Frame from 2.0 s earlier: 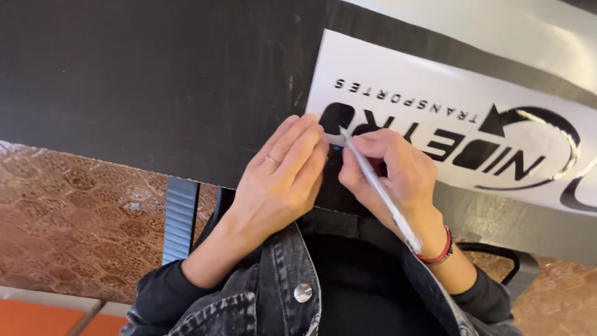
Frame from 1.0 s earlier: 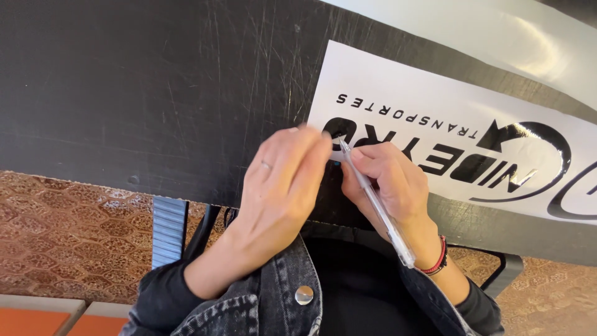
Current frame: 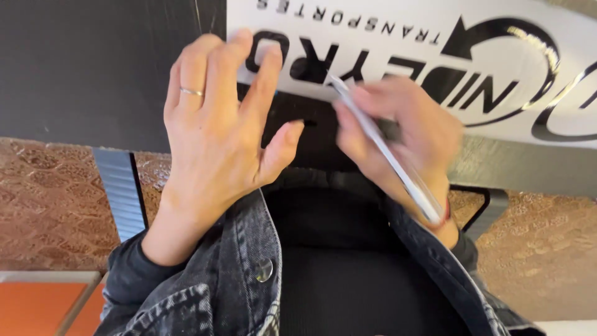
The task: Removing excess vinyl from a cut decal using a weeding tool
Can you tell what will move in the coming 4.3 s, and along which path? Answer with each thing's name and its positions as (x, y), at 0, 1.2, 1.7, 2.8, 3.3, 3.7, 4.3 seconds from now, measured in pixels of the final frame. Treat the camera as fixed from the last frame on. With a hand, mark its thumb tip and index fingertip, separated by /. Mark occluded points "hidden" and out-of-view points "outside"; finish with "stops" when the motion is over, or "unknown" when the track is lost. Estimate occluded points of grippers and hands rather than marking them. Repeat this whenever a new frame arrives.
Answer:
silver weeding pen: (386, 149) (367, 149) (421, 172) (471, 167) (476, 163) (493, 171) (480, 157)
left hand: (294, 120)/(269, 52) (315, 125)/(315, 51) (295, 76)/(302, 76) (428, 134)/(447, 87) (420, 111)/(459, 81) (429, 120)/(459, 92) (430, 111)/(445, 86)
right hand: (349, 102)/(357, 101) (333, 91)/(344, 89) (385, 124)/(383, 126) (442, 114)/(458, 120) (438, 117)/(455, 114) (444, 127)/(457, 124) (453, 106)/(464, 110)

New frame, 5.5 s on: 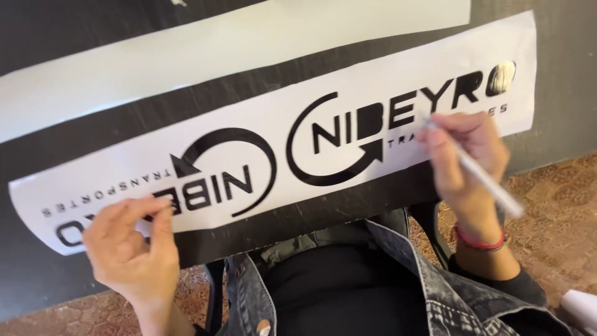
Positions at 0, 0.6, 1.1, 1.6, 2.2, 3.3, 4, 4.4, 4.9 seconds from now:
silver weeding pen: (474, 168) (489, 164) (464, 166) (468, 165) (463, 164) (464, 165) (466, 164) (505, 142) (480, 163)
white decal sheet with black logos: (282, 154) (299, 138) (294, 142) stops
left hand: (165, 205)/(147, 206) (426, 174)/(403, 149) (434, 174)/(406, 132) (435, 173)/(406, 132) (435, 172)/(405, 132) (426, 168)/(405, 125) (428, 173)/(406, 127) (437, 182)/(409, 126) (438, 175)/(417, 129)
right hand: (437, 127)/(435, 123) (435, 138)/(446, 134) (421, 140)/(428, 142) (422, 142)/(429, 143) (421, 140)/(428, 142) (420, 140)/(428, 140) (423, 137)/(432, 140) (456, 123)/(462, 125) (433, 138)/(440, 139)

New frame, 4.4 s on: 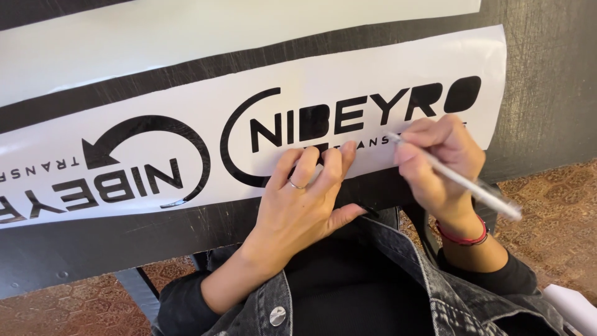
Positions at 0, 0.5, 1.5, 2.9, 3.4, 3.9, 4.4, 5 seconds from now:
silver weeding pen: (454, 175) (426, 196) (421, 196) (431, 202) (422, 196) (420, 196) (423, 195) (430, 192)
left hand: (368, 213)/(349, 144) (367, 207)/(355, 148) (368, 203)/(355, 148) (369, 208)/(353, 151) (370, 204)/(354, 150) (369, 200)/(353, 150) (368, 200)/(352, 151) (369, 196)/(340, 131)
right hand: (404, 146)/(412, 148) (380, 159)/(385, 162) (379, 159)/(386, 163) (392, 166)/(399, 166) (378, 163)/(389, 161) (377, 164)/(388, 162) (379, 162)/(386, 159) (382, 162)/(392, 160)

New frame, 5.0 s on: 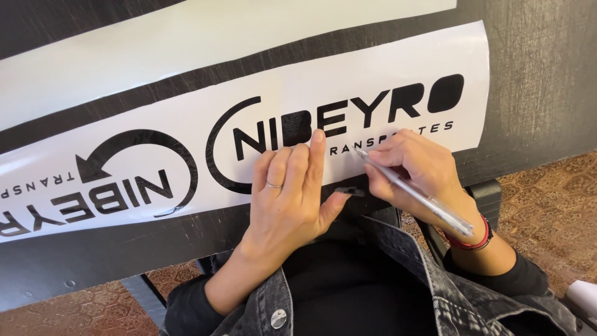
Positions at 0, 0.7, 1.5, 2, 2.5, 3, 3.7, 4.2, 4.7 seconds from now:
silver weeding pen: (414, 191) (405, 191) (468, 195) (449, 185) (447, 186) (450, 186) (445, 187) (462, 191) (470, 186)
left hand: (348, 198)/(319, 135) (334, 187)/(319, 152) (331, 172)/(330, 179) (385, 192)/(377, 147) (388, 183)/(375, 142) (392, 184)/(379, 141) (390, 185)/(378, 142) (398, 193)/(387, 133) (400, 193)/(393, 140)
right hand: (366, 163)/(375, 161) (357, 161)/(366, 164) (404, 170)/(411, 162) (395, 156)/(405, 154) (397, 152)/(404, 156) (399, 154)/(406, 157) (398, 151)/(403, 155) (404, 155)/(413, 155) (425, 159)/(431, 164)

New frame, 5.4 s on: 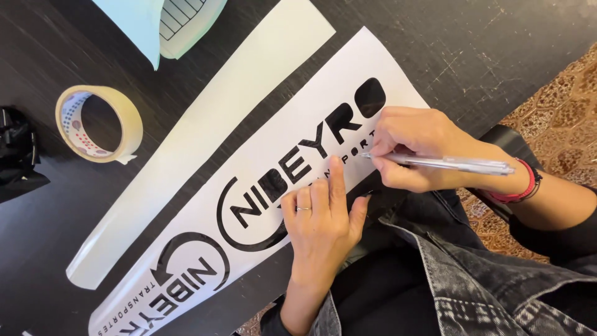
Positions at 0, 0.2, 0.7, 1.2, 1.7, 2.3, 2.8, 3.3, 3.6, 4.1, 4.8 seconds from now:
silver weeding pen: (438, 162) (434, 169) (425, 183) (413, 178) (416, 174) (417, 174) (415, 171) (418, 171) (420, 171) (444, 146) (434, 152)
left hand: (365, 194)/(333, 160) (362, 198)/(343, 166) (371, 193)/(352, 154) (362, 183)/(344, 152) (360, 182)/(343, 156) (352, 183)/(341, 155) (350, 185)/(338, 159) (349, 191)/(335, 164) (356, 193)/(335, 152) (365, 194)/(333, 146) (365, 190)/(340, 146)
right hand: (377, 155)/(383, 158) (378, 154)/(387, 159) (363, 157)/(380, 164) (361, 157)/(375, 160) (359, 155)/(378, 154) (360, 160)/(376, 158) (361, 156)/(375, 154) (361, 158)/(375, 156) (363, 155)/(373, 155) (383, 144)/(393, 136) (376, 154)/(382, 148)

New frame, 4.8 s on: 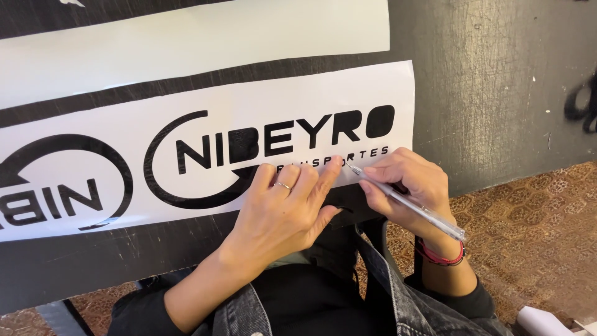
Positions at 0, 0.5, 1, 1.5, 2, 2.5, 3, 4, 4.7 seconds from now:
silver weeding pen: (407, 202) (403, 202) (403, 202) (400, 203) (395, 206) (402, 202) (405, 201) (401, 196) (403, 201)
left hand: (340, 205)/(339, 153) (340, 205)/(338, 152) (330, 210)/(330, 175) (326, 206)/(326, 177) (325, 210)/(326, 178) (325, 213)/(320, 188) (325, 210)/(320, 187) stops
right hand: (358, 178)/(365, 176) (355, 174)/(362, 178) (355, 176)/(363, 180) (357, 180)/(362, 176) (353, 178)/(361, 177) (356, 180)/(363, 176) (365, 188)/(365, 179) (359, 179)/(366, 180) (360, 181)/(370, 186)

